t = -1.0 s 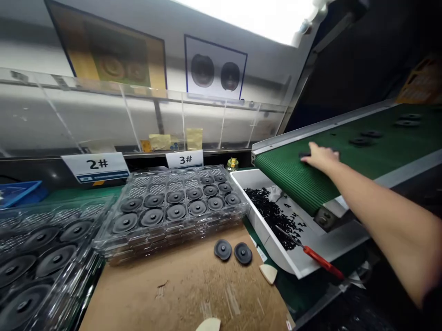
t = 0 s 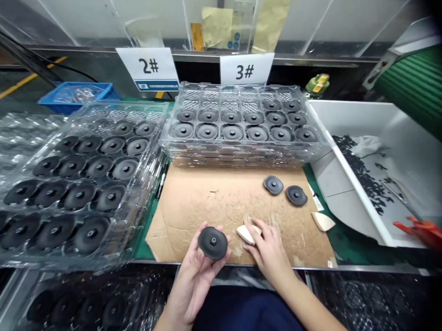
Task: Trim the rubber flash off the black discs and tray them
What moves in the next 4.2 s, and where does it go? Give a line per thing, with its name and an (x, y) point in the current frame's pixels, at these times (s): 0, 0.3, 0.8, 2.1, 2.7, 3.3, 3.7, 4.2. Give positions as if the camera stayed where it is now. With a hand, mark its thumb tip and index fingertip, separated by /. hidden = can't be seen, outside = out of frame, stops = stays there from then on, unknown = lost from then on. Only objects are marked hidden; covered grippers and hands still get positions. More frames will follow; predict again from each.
black rubber disc: (213, 242) (215, 246) (231, 256) (262, 311) (249, 263) (252, 260) (237, 268) (242, 263)
cream wedge-shaped sponge: (247, 234) (245, 231) (249, 285) (258, 258) (256, 227) (271, 280) (262, 307) (268, 260)
left hand: (200, 244)/(206, 226) (204, 252)/(209, 227) (235, 259)/(230, 233) (257, 290)/(267, 270) (235, 260)/(248, 246) (251, 267)/(246, 240) (241, 284)/(229, 238) (234, 272)/(227, 234)
right hand: (251, 241)/(245, 222) (248, 239)/(240, 225) (246, 275)/(226, 266) (270, 265)/(250, 258) (261, 235)/(255, 222) (277, 284)/(263, 260) (262, 306)/(241, 285) (282, 288)/(268, 263)

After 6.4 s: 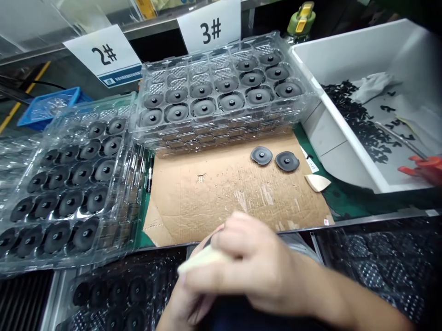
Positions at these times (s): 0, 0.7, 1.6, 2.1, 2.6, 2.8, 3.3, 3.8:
black rubber disc: (211, 241) (220, 234) (202, 237) (206, 239) (223, 249) (224, 265) (219, 265) (236, 257)
cream wedge-shaped sponge: (200, 260) (200, 256) (238, 221) (214, 262) (227, 224) (221, 233) (236, 211) (238, 208)
left hand: (215, 258)/(218, 227) (217, 250)/(226, 223) (183, 250)/(197, 216) (209, 247)/(208, 218) (213, 255)/(217, 219) (211, 274)/(227, 236) (197, 257)/(224, 233) (244, 282)/(200, 240)
right hand: (221, 259)/(196, 261) (233, 255)/(204, 249) (247, 219)/(234, 212) (217, 266)/(196, 254) (240, 253)/(218, 242) (232, 245)/(207, 246) (243, 206)/(232, 200) (255, 230)/(244, 222)

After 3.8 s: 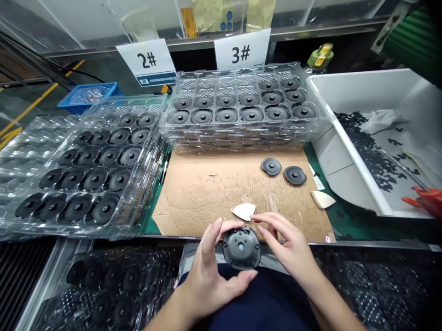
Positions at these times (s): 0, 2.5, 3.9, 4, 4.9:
left hand: (247, 273)/(217, 222) (184, 208)/(196, 203) (205, 205)/(214, 199) stops

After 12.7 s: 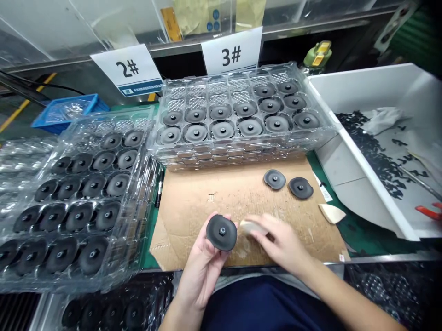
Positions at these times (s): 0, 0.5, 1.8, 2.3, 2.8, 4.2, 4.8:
cream wedge-shaped sponge: (252, 227) (230, 263) (251, 239) (251, 234) (220, 250) (228, 244) (259, 222)
black rubber disc: (222, 233) (235, 242) (253, 272) (250, 263) (238, 257) (237, 259) (231, 261)
left hand: (212, 237)/(215, 213) (233, 249)/(228, 220) (245, 256)/(266, 250) (244, 262)/(247, 235) (234, 252)/(232, 222) (228, 262)/(230, 226) (206, 270)/(232, 232)
right hand: (253, 234)/(242, 224) (245, 270)/(224, 247) (264, 239)/(249, 230) (262, 253)/(235, 245) (255, 246)/(228, 241) (261, 246)/(231, 243) (269, 238)/(253, 220)

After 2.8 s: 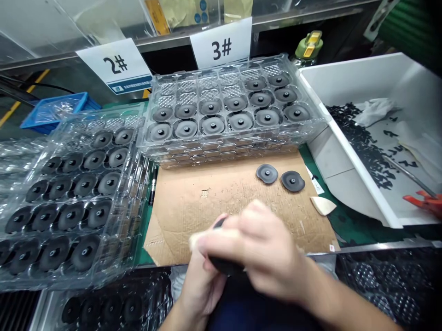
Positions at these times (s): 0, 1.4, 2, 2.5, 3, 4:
cream wedge-shaped sponge: (199, 242) (207, 236) (242, 215) (224, 254) (190, 283) (197, 218)
black rubber disc: (225, 250) (224, 252) (216, 254) (224, 264) (219, 255) (207, 237)
left hand: (220, 245)/(221, 217) (213, 255)/(219, 221) (190, 263)/(219, 226) (206, 267)/(214, 232) unknown
right hand: (237, 238)/(210, 234) (242, 238)/(214, 236) (253, 231)/(238, 214) (233, 259)/(206, 261) (221, 274)/(192, 269) (218, 250)/(197, 228)

